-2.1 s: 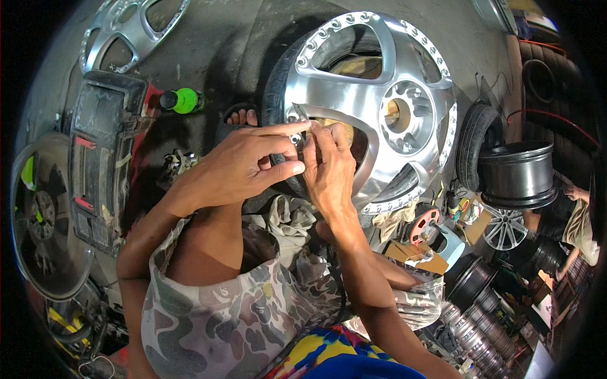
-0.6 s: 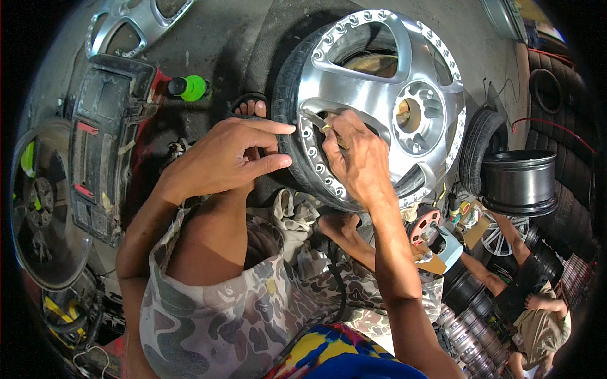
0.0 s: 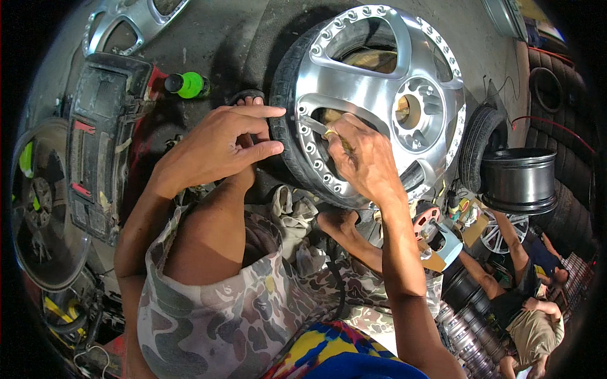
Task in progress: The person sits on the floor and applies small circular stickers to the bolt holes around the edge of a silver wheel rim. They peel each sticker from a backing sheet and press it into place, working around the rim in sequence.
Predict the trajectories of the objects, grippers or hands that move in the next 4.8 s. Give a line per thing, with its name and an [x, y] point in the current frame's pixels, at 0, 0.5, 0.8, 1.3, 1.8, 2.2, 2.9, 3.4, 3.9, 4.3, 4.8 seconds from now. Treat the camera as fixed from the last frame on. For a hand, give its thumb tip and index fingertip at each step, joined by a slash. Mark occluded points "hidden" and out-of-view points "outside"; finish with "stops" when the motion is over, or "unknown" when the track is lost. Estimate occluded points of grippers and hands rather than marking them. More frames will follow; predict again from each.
small yellow-handled knife: [327, 134] [329, 140] [327, 149] [325, 149] [328, 154] [324, 165] [433, 181] [442, 164] [458, 149] [400, 95] [343, 57]
left hand: [277, 150]/[248, 146] [281, 149]/[254, 145] [277, 152]/[255, 148] [274, 157]/[252, 151] [273, 158]/[251, 153] [284, 172]/[273, 159] [313, 109]/[315, 73] [314, 138]/[312, 90] [292, 136]/[303, 106] [292, 104]/[308, 75] [305, 88]/[314, 67]
right hand: [336, 140]/[334, 130] [336, 147]/[334, 135] [337, 157]/[334, 147] [341, 159]/[335, 145] [340, 157]/[337, 147] [339, 175]/[327, 160] [415, 175]/[436, 167] [428, 161]/[449, 159] [465, 148]/[467, 143] [403, 98]/[405, 92] [336, 65]/[353, 47]

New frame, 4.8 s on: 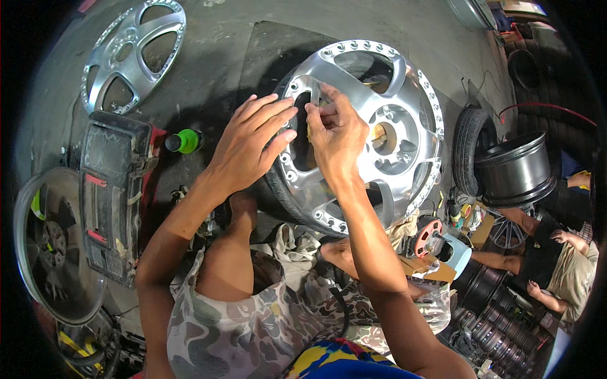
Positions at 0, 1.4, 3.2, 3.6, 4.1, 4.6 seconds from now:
small yellow-handled knife: [315, 100] [305, 91] [295, 136] [334, 69] [321, 62] [330, 65]
left hand: [285, 136]/[291, 114] [300, 126]/[290, 123] [281, 129]/[279, 133] [258, 126]/[255, 148] [262, 159]/[264, 177] [255, 150]/[260, 169]
right hand: [310, 109]/[322, 89] [301, 100]/[307, 78] [301, 138]/[292, 124] [336, 73]/[332, 63] [312, 66]/[310, 60] [324, 71]/[321, 64]

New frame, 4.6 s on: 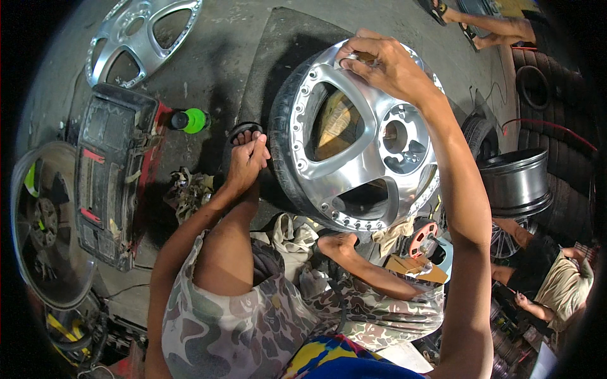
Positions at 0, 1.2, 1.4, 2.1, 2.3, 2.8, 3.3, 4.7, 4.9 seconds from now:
small yellow-handled knife: [351, 59] [385, 110] [387, 109] [395, 133] [390, 150] [372, 171] [373, 172] [313, 202] [312, 205]
left hand: [263, 136]/[265, 156] [258, 135]/[262, 154] [258, 135]/[262, 154] [258, 135]/[262, 154] [258, 135]/[262, 154] [258, 136]/[262, 155] [249, 133]/[257, 153] [287, 194]/[286, 186] [263, 152]/[264, 159]
right hand: [345, 64]/[343, 56] [381, 115]/[380, 105] [380, 117]/[381, 107] [385, 134]/[390, 127] [378, 146]/[382, 139] [361, 165]/[366, 158] [357, 171]/[363, 161] [306, 203]/[312, 195] [308, 207]/[313, 203]

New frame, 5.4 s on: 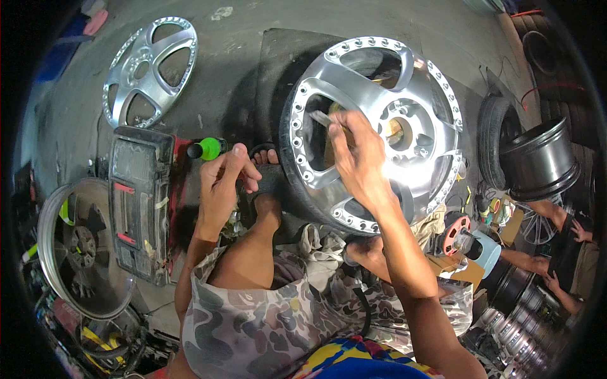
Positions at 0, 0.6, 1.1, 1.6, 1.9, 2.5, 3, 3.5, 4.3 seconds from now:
small yellow-handled knife: [329, 124] [329, 97] [324, 94] [320, 97] [319, 102] [319, 106] [317, 111] [316, 116] [315, 130]
left hand: [236, 146]/[253, 176] [219, 147]/[239, 172] stops
right hand: [335, 127]/[336, 125] [321, 93]/[328, 89] [320, 93]/[322, 85] [319, 98]/[317, 85] [318, 103]/[315, 92] [318, 108]/[315, 98] [318, 113]/[314, 104] [317, 116]/[313, 110] [317, 133]/[311, 127]

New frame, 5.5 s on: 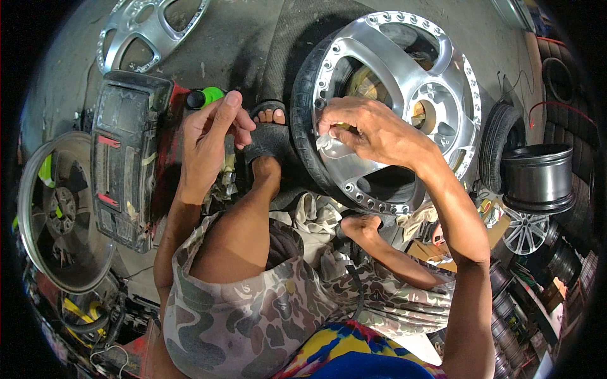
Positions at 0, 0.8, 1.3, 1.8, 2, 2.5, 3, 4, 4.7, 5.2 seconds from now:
small yellow-handled knife: [335, 134] [341, 140] [434, 130] [420, 203] [417, 205] [454, 193] [418, 220] [374, 177] [382, 149] [377, 146]
left hand: [230, 96]/[243, 127] [237, 96]/[251, 126] [312, 188]/[314, 182] [403, 168]/[412, 155] [376, 71]/[413, 50] [343, 110]/[370, 70] [346, 180]/[364, 154] [363, 188]/[360, 172] [372, 178]/[359, 174] [368, 178]/[354, 171]
right hand: [336, 133]/[329, 129] [343, 140]/[330, 139] [420, 143]/[424, 122] [405, 201]/[423, 204] [403, 201]/[421, 207] [447, 183]/[456, 194] [414, 208]/[407, 211] [379, 177]/[380, 168] [369, 156]/[397, 142] [364, 154]/[391, 138]

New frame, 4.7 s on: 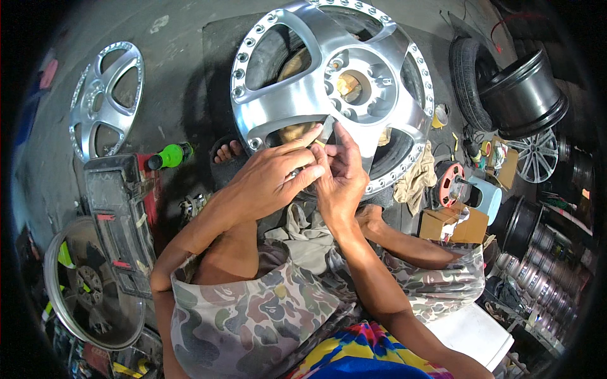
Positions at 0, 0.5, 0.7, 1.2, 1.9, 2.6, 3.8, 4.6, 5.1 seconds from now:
small yellow-handled knife: [324, 137] [320, 137] [322, 135] [377, 164] [282, 153] [273, 139] [373, 183] [421, 128] [367, 117]
left hand: [315, 169]/[307, 170] [312, 171]/[301, 170] [312, 173]/[302, 172] [295, 180]/[283, 178] [262, 190]/[258, 186] [260, 198]/[256, 193] [228, 82]/[231, 87] [247, 116]/[238, 133] [222, 102]/[222, 114]
right hand: [314, 150]/[338, 124] [311, 149]/[331, 123] [311, 149]/[332, 123] [380, 160]/[396, 137] [283, 154]/[286, 147] [271, 141]/[277, 137] [356, 185]/[373, 180] [423, 119]/[416, 126] [365, 115]/[353, 100]

